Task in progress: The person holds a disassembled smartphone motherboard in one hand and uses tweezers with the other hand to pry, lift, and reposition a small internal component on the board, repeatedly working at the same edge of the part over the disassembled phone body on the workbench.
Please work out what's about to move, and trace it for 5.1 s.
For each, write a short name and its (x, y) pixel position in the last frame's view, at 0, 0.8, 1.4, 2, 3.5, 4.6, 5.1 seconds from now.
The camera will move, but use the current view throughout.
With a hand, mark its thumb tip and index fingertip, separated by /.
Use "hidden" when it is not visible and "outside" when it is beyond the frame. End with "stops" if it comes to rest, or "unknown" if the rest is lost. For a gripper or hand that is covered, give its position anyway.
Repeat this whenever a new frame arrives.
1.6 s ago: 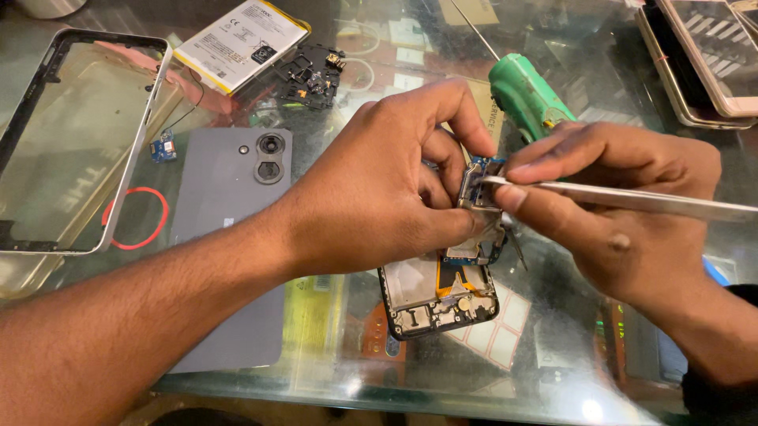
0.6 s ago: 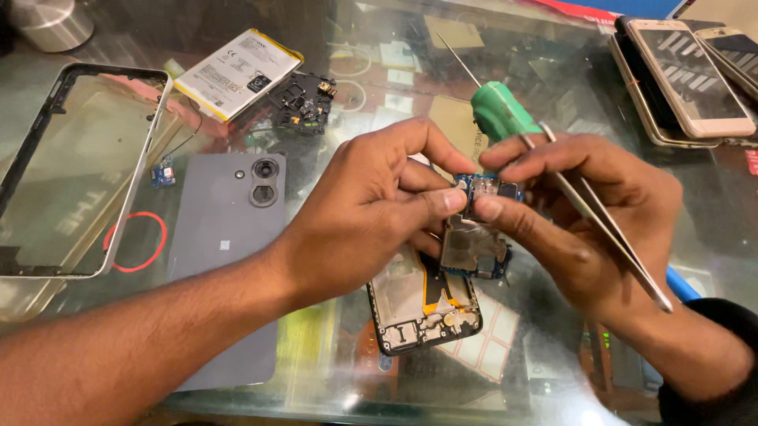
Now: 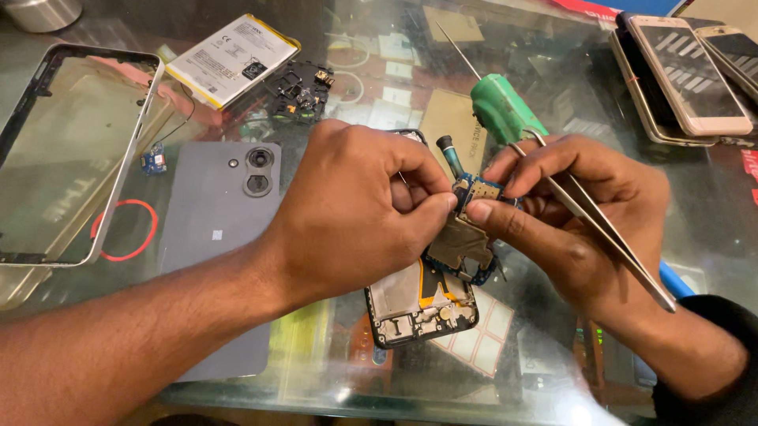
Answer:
blue smartphone motherboard: (464, 231) (468, 241) (469, 237) (446, 204) (470, 217) stops
curved metal tweezers: (598, 221) (597, 228) (597, 226) (642, 198) (592, 235) (606, 226) (596, 218)
left hand: (442, 198)/(438, 197) (443, 205)/(439, 193) (430, 172)/(432, 159) (442, 218)/(465, 169) (457, 257)/(480, 164) (459, 259)/(481, 175) (458, 255)/(480, 175)
right hand: (485, 210)/(510, 189) (485, 212)/(504, 196) (481, 209)/(500, 194) (575, 172)/(553, 137) (504, 223)/(518, 199) (505, 206)/(527, 194) (502, 202)/(523, 194)

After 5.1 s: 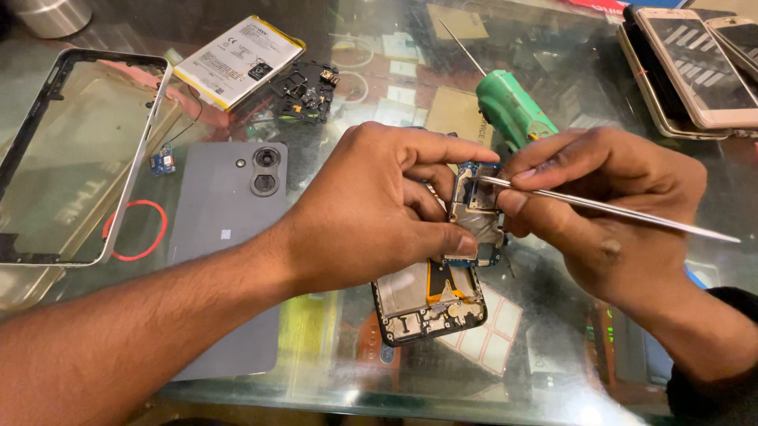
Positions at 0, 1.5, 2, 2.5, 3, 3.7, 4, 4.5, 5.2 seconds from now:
curved metal tweezers: (610, 208) (611, 221) (558, 246) (582, 231) (539, 257) (562, 246) (639, 232) (613, 219) (613, 210)
left hand: (468, 247)/(490, 166) (468, 246)/(491, 167) (466, 254)/(486, 172) (465, 255)/(486, 181) (465, 261)/(487, 189) (477, 265)/(502, 187) (464, 257)/(487, 179) stops
right hand: (512, 193)/(534, 185) (512, 204)/(534, 196) (480, 211)/(481, 187) (499, 179)/(515, 165) (495, 217)/(488, 188) (487, 196)/(498, 169) (565, 191)/(573, 159) (522, 207)/(532, 184) (516, 198)/(526, 180)

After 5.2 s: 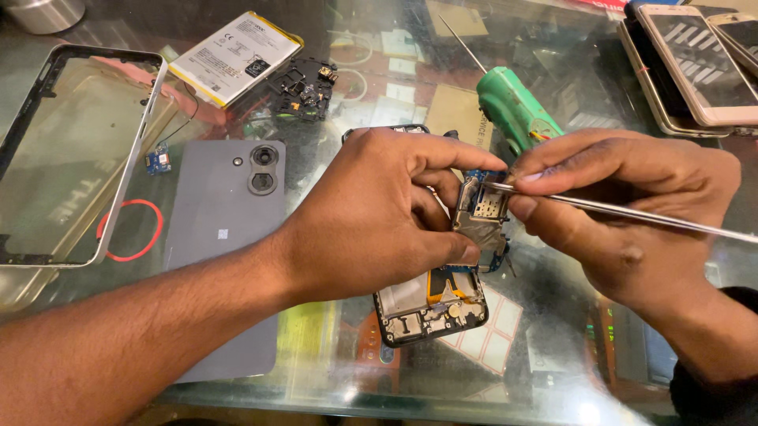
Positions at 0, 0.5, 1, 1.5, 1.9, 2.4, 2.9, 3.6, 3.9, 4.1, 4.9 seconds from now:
curved metal tweezers: (621, 211) (619, 212) (618, 208) (620, 209) (618, 207) (618, 210) (619, 207) (626, 196) (621, 205) stops

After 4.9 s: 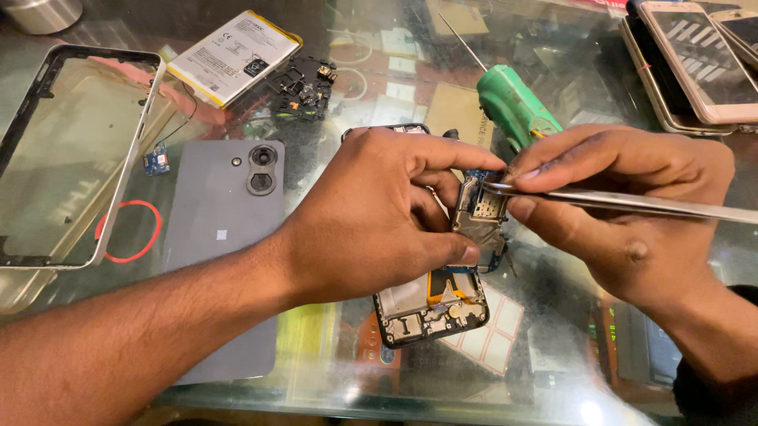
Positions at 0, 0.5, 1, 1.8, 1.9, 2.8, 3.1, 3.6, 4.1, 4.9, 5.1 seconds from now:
curved metal tweezers: (621, 201) (622, 199) (623, 207) (622, 202) (622, 203) (617, 209) (618, 208) (620, 206) (616, 216) (616, 242) (619, 228)
right hand: (521, 202)/(529, 181) (522, 199)/(533, 188) (522, 206)/(533, 184) (524, 197)/(532, 186) (524, 201)/(532, 191) (516, 213)/(524, 200) (514, 206)/(524, 199) (516, 207)/(529, 200) (509, 220)/(523, 206) (507, 211)/(517, 198) (510, 201)/(524, 193)

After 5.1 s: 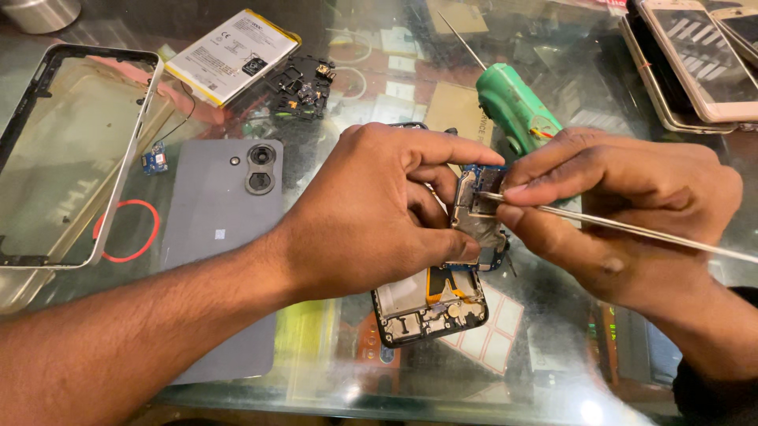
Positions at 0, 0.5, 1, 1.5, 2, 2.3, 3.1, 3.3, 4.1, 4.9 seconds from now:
curved metal tweezers: (618, 226) (617, 211) (619, 203) (618, 209) (617, 212) (616, 207) (617, 209) (613, 216) (683, 181) (622, 206)
left hand: (468, 254)/(492, 173) (467, 251)/(493, 173) (466, 255)/(491, 172) (470, 252)/(492, 175) (467, 248)/(489, 169) (465, 250)/(490, 171) (466, 252)/(493, 168) (466, 247)/(489, 164) (472, 229)/(498, 168) (452, 191)/(443, 190)
right hand: (509, 199)/(523, 191) (514, 199)/(527, 178) (515, 194)/(528, 180) (514, 200)/(522, 190) (510, 201)/(520, 185) (519, 195)/(527, 183) (519, 184)/(536, 177) (506, 192)/(520, 183) (551, 159)/(574, 156) (495, 198)/(550, 191)

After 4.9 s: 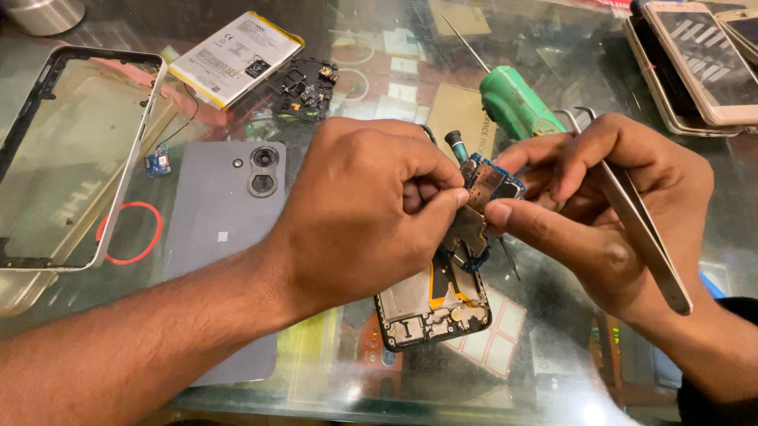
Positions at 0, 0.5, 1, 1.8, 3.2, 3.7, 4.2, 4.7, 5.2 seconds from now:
blue smartphone motherboard: (476, 213) (477, 219) (474, 221) (480, 220) (474, 235) (470, 213) (469, 215) (468, 211) (468, 209)
left hand: (457, 194)/(449, 194) (458, 186)/(439, 186) (459, 194)/(441, 200) (464, 203)/(444, 190) (439, 205)/(439, 190) (438, 147)/(430, 153) (460, 168)/(482, 159) (451, 186)/(480, 149) (415, 132)/(438, 151)
right hand: (500, 202)/(556, 195) (512, 201)/(560, 190) (501, 216)/(558, 202) (509, 193)/(558, 181) (503, 201)/(545, 190) (513, 178)/(547, 174) (512, 175)/(546, 173) stops

